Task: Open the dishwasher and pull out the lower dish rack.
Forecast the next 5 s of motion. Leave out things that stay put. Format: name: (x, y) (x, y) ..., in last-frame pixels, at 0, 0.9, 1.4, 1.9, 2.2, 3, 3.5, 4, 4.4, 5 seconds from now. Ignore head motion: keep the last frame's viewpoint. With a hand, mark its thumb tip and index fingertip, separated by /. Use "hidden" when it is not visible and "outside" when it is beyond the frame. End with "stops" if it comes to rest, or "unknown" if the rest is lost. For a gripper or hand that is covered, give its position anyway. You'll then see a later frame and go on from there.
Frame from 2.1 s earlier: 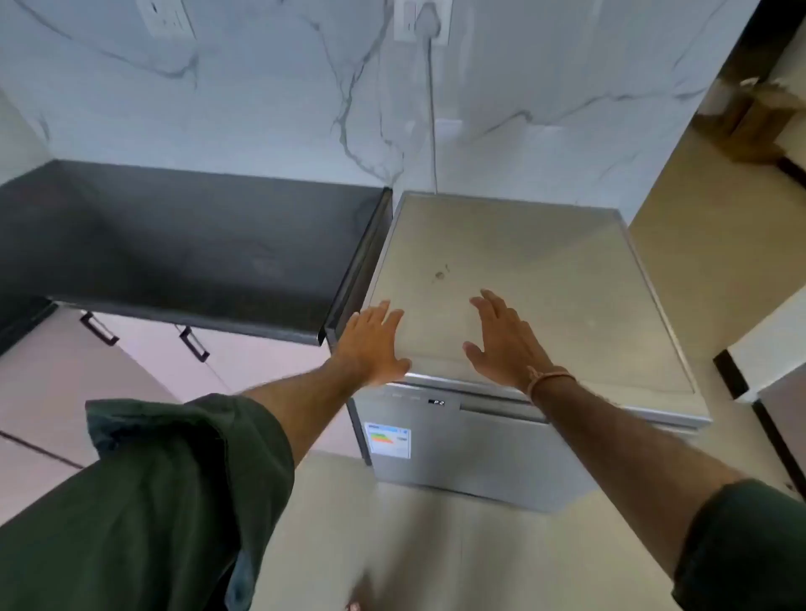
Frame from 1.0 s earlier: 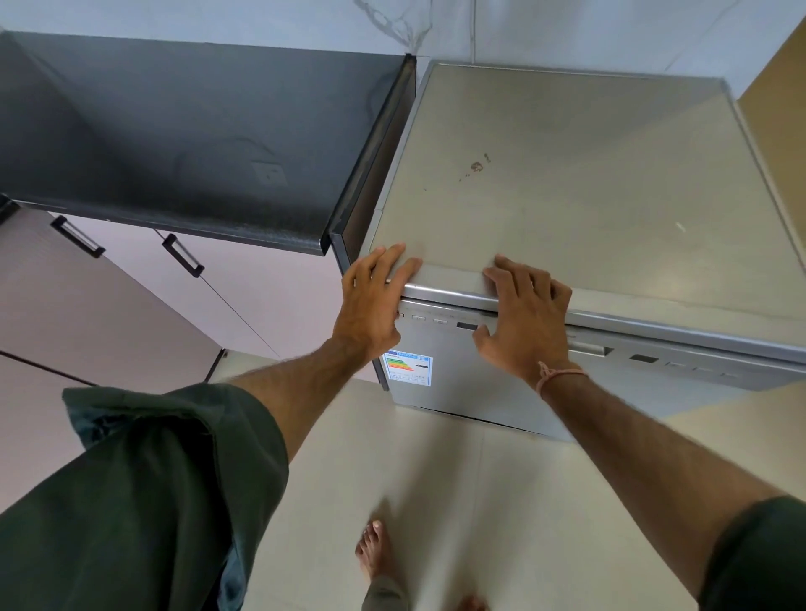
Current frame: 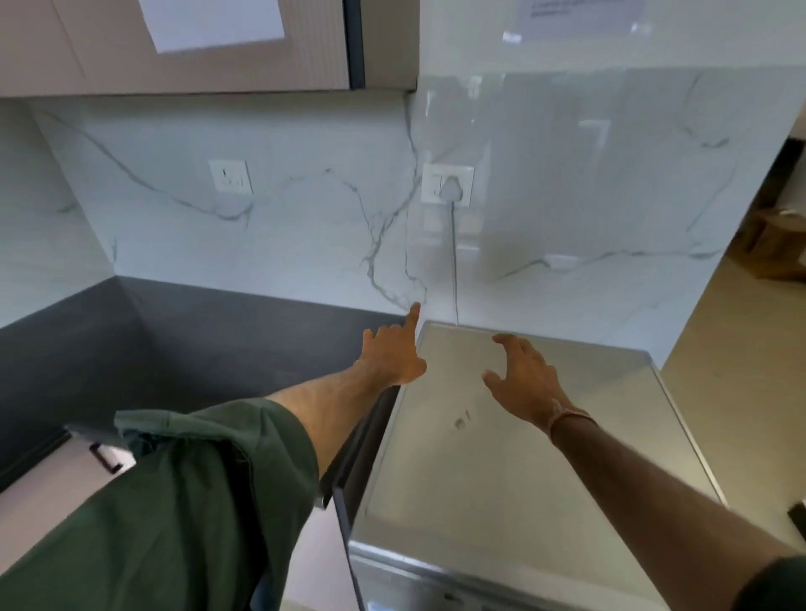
silver dishwasher door: (441, 600) (441, 600) (441, 600) (441, 600) (441, 600) outside outside outside outside outside
left hand: (415, 361)/(414, 299) (435, 233)/(433, 185) (434, 227)/(432, 188) (437, 294)/(440, 244) (459, 403)/(451, 342) outside/(513, 603) outside outside outside outside
right hand: (485, 371)/(495, 337) (493, 277)/(501, 260) (496, 289)/(504, 271) (519, 344)/(527, 318) (551, 441)/(557, 405) outside outside outside outside outside

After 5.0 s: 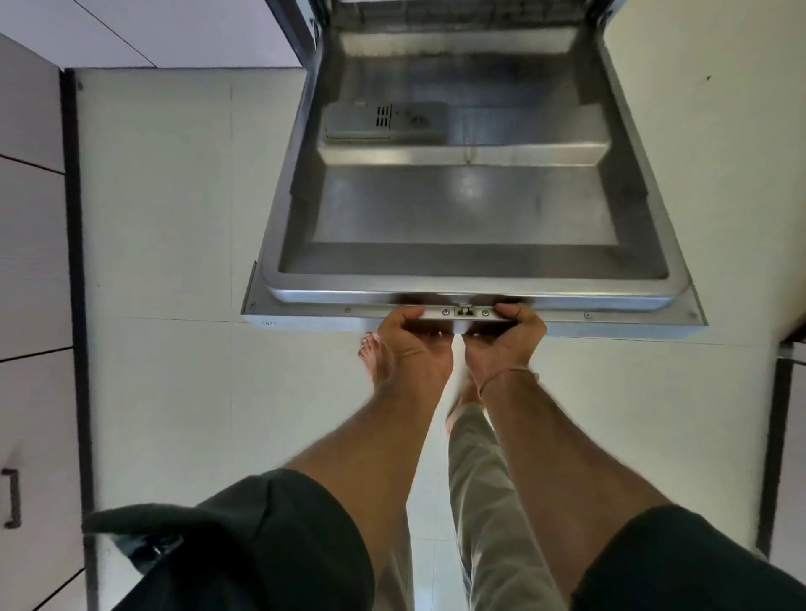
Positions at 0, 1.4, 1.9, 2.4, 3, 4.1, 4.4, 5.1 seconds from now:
silver dishwasher door: (466, 170) (454, 200) (455, 191) (452, 201) stops
wire dish rack with plates: outside outside outside outside outside outside outside (459, 54)
left hand: (431, 309)/(428, 300) (443, 343)/(439, 355) unknown
right hand: (490, 310)/(494, 300) (451, 342)/(454, 348) (455, 333)/(459, 339) (461, 249)/(457, 249) outside (509, 54)/(505, 30) (508, 122)/(501, 94) (507, 238)/(503, 199)

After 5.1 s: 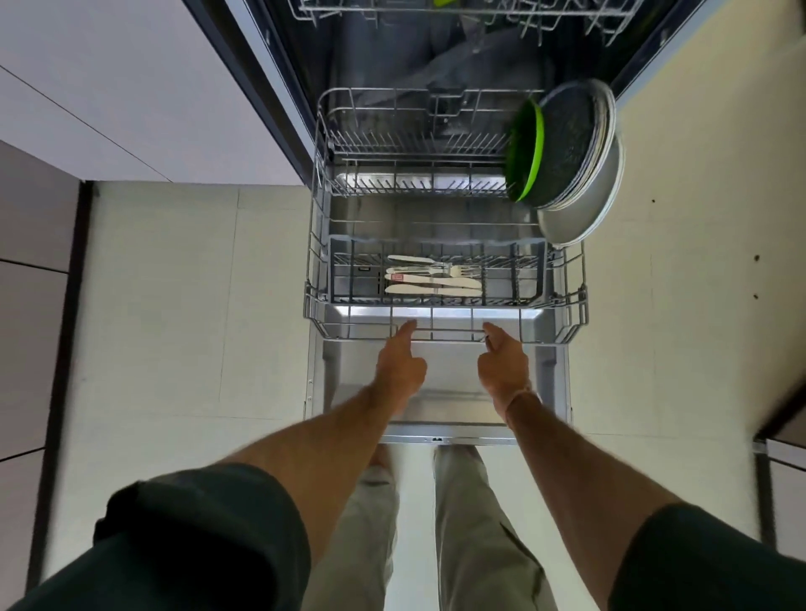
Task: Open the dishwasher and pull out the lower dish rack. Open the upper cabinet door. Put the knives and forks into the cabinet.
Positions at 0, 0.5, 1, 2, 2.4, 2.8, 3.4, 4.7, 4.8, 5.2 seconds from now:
wire dish rack with plates: (445, 214) (441, 193) stops
left hand: (410, 371)/(412, 324) (411, 377)/(412, 330) (412, 325)/(409, 278) unknown
right hand: (492, 364)/(487, 325) (487, 374)/(486, 335) (462, 320)/(457, 269) unknown

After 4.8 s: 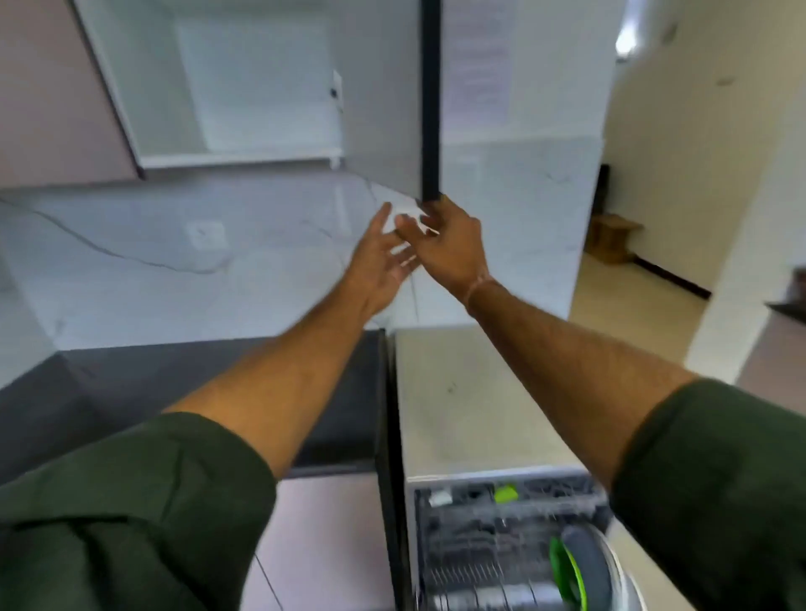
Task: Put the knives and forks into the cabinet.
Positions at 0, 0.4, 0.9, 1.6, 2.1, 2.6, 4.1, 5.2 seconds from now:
brown cabinet door with paper drawing: (384, 82) hidden hidden hidden hidden hidden (384, 7) (384, 7)
bunch of knives and forks: outside outside outside outside outside outside (238, 320) (284, 139)
left hand: (401, 220)/(409, 214) (484, 448)/(482, 441) outside outside outside outside (223, 323)/(230, 325) (268, 139)/(271, 138)
right hand: (399, 218)/(411, 203) (494, 443)/(494, 437) outside outside outside outside (247, 322)/(237, 316) (289, 140)/(290, 143)

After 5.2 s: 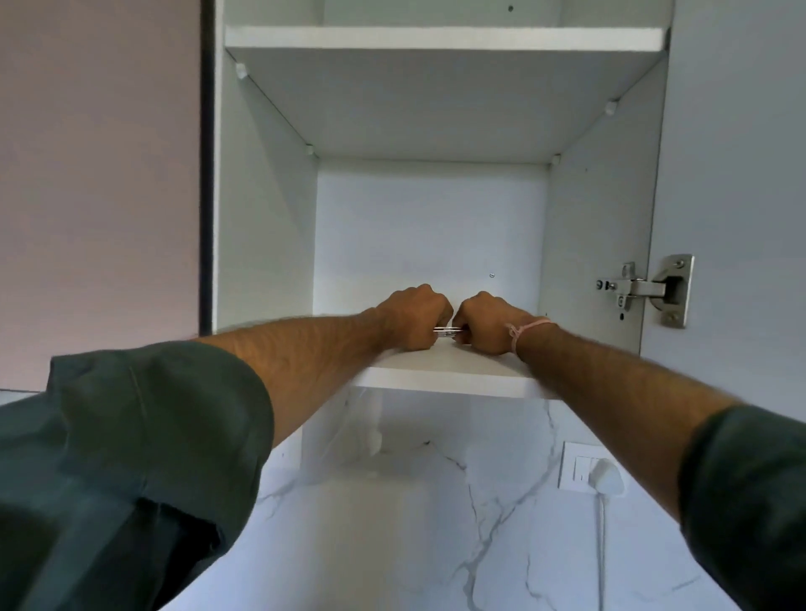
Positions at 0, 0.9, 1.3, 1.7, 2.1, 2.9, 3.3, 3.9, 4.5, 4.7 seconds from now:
bunch of knives and forks: (448, 330) (465, 334) (458, 336) (457, 336) (453, 334) (461, 339) (459, 338) stops
left hand: (430, 330)/(435, 329) (450, 322)/(428, 338) (445, 327)/(463, 330) (454, 332)/(459, 342) (448, 333)/(465, 336) (440, 328)/(455, 329) (433, 322)/(453, 326) (435, 326)/(456, 331) (442, 331)/(457, 332) (442, 332)/(456, 328)
right hand: (461, 334)/(457, 336) (493, 332)/(463, 331) (486, 337)/(471, 333) (480, 331)/(479, 332) (478, 331)/(478, 332) (497, 339)/(491, 343) (497, 342)/(484, 347) (491, 337)/(473, 342) (500, 335)/(475, 339) (501, 332)/(476, 336)

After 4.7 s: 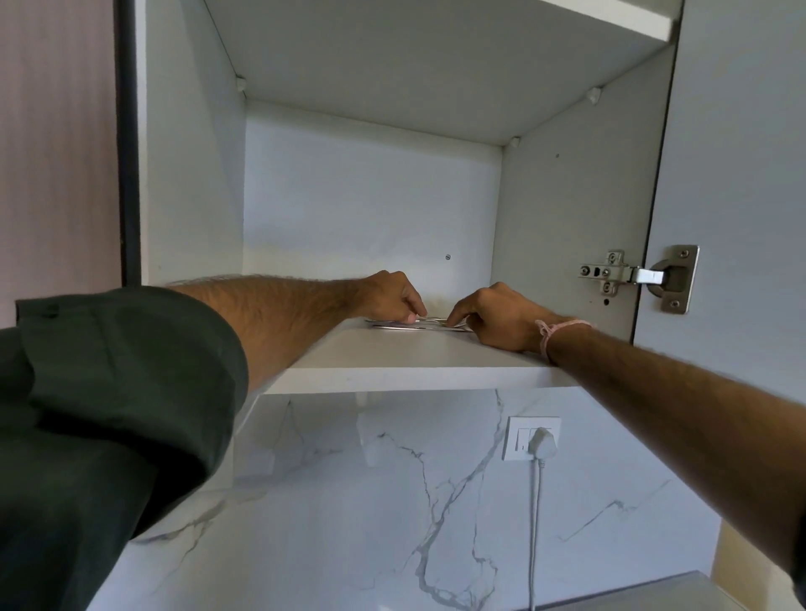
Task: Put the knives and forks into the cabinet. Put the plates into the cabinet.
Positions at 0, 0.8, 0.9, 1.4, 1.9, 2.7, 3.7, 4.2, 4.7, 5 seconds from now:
brown cabinet door with paper drawing: (737, 183) (737, 183) (737, 183) (737, 76) outside outside (551, 104) hidden hidden hidden
bunch of knives and forks: (423, 325) (455, 327) (455, 327) (455, 327) (455, 327) hidden hidden hidden hidden hidden
left hand: (408, 318)/(420, 313) (565, 406)/(513, 369) (674, 465)/(593, 403) outside unknown
right hand: (477, 317)/(448, 322) (729, 410)/(666, 377) outside/(779, 413) unknown

